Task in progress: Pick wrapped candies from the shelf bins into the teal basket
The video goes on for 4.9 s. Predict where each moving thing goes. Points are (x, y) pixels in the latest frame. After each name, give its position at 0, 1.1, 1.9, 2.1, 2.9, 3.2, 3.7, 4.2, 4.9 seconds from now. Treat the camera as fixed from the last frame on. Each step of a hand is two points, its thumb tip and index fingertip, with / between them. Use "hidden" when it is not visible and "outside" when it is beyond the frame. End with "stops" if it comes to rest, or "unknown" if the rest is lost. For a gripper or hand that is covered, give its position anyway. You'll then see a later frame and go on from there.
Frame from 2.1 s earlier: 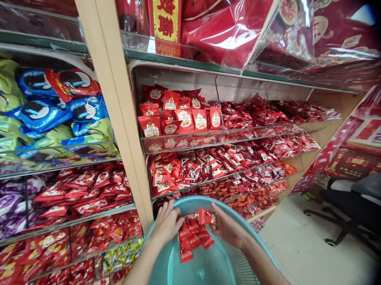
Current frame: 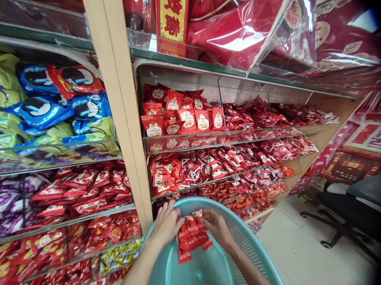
teal plastic basket: (210, 253) (204, 245) (205, 243) (207, 247) (210, 253) (210, 250) (210, 247) stops
red wrapped candy with cream label: hidden hidden hidden (171, 182) (196, 214) (194, 211) (191, 211) hidden hidden
right hand: (201, 218)/(200, 214) (180, 174)/(171, 169) (174, 169)/(163, 161) (179, 186)/(167, 175) (198, 217)/(196, 205) (195, 214)/(195, 209) (190, 213)/(194, 206) (162, 179)/(164, 184) (162, 173)/(161, 164)

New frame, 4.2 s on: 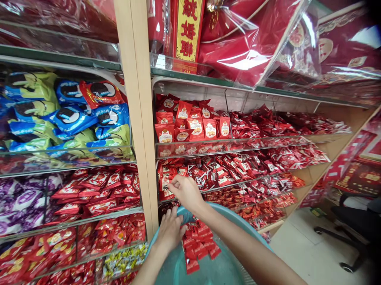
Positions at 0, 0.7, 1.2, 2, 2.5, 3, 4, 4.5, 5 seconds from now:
teal plastic basket: (217, 257) (216, 256) (215, 258) (218, 264) (218, 265) (217, 263) stops
red wrapped candy with cream label: hidden (172, 175) (199, 220) (197, 231) (197, 230) (200, 218) (192, 220) stops
left hand: (185, 224)/(183, 223) (185, 225)/(183, 224) (185, 215)/(187, 219) (189, 223)/(187, 226) (190, 221)/(188, 224) (189, 215)/(189, 219) (193, 233)/(186, 230) (195, 234)/(188, 229) (196, 236)/(188, 229)
right hand: (170, 183)/(172, 188) (170, 177)/(168, 169) (211, 214)/(206, 199) (208, 228)/(202, 212) (208, 224)/(206, 207) (210, 216)/(209, 220) (193, 214)/(191, 216) (204, 226)/(198, 219) (206, 233)/(202, 223)

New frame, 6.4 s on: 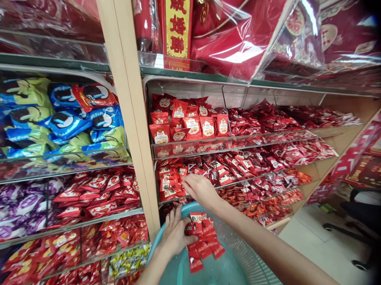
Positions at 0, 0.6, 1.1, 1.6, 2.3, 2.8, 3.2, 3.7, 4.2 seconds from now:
teal plastic basket: (217, 257) (216, 254) (219, 262) (220, 262) (223, 262) (221, 258) (217, 254) (217, 255) (216, 252)
red wrapped candy with cream label: hidden hidden (190, 196) (186, 239) (182, 262) stops
left hand: (196, 240)/(191, 223) (195, 239)/(190, 223) (183, 224)/(189, 217) (177, 211)/(184, 208) (182, 209)/(186, 213) (181, 208)/(184, 215) (183, 210)/(184, 218) stops
right hand: (184, 183)/(181, 181) (173, 164)/(168, 162) (197, 188)/(194, 188) (189, 227)/(186, 232) (188, 245)/(180, 244) (183, 190)/(182, 192) (162, 167)/(161, 166) (163, 174)/(163, 170) (159, 163)/(161, 160)

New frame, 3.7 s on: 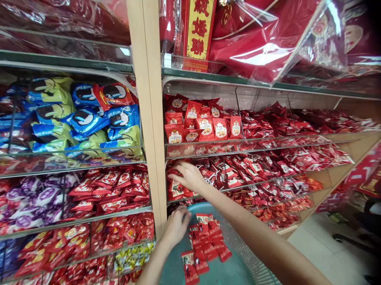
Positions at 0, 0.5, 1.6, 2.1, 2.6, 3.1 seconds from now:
teal plastic basket: (225, 258) (224, 255) (227, 259) (227, 259) (232, 280) (234, 277)
red wrapped candy with cream label: hidden hidden (183, 186) (196, 181) (199, 234) (190, 238)
right hand: (172, 173)/(172, 169) (167, 162)/(169, 159) (179, 189)/(183, 180) (199, 179)/(193, 182) (200, 228)/(200, 233) (188, 249)/(187, 253)

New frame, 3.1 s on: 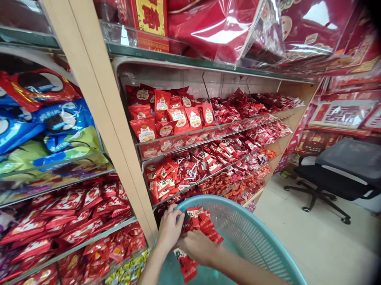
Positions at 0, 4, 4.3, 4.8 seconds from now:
teal plastic basket: (227, 253) (231, 248) (221, 238) (221, 239)
red wrapped candy with cream label: hidden hidden (161, 178) (158, 186)
left hand: (182, 213)/(183, 218) (193, 224)/(194, 229) (190, 222)/(191, 226) (185, 214)/(185, 221)

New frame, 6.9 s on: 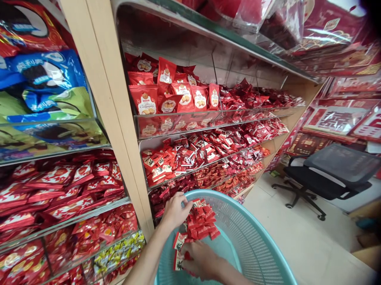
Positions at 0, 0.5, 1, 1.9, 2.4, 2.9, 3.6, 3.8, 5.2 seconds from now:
teal plastic basket: (223, 249) (223, 251) (221, 250) (224, 233) (221, 230) (215, 232) (215, 238) (216, 242) (221, 233)
red wrapped candy with cream label: (180, 241) (181, 233) (182, 233) hidden hidden hidden hidden hidden hidden
red wrapped candy with cream label: hidden hidden hidden hidden hidden hidden (165, 161) (176, 160) (189, 229)
left hand: (190, 202)/(188, 208) (191, 203)/(189, 209) (191, 202)/(189, 208) (190, 198)/(186, 207) (192, 200)/(188, 209) (188, 198)/(184, 210) stops
right hand: (187, 263)/(184, 261) (184, 261)/(177, 243) (187, 283)/(180, 255) (179, 226)/(182, 220) (187, 221)/(187, 220) (176, 165)/(176, 169) (161, 154)/(157, 151) (180, 156)/(175, 149) (190, 232)/(188, 223)

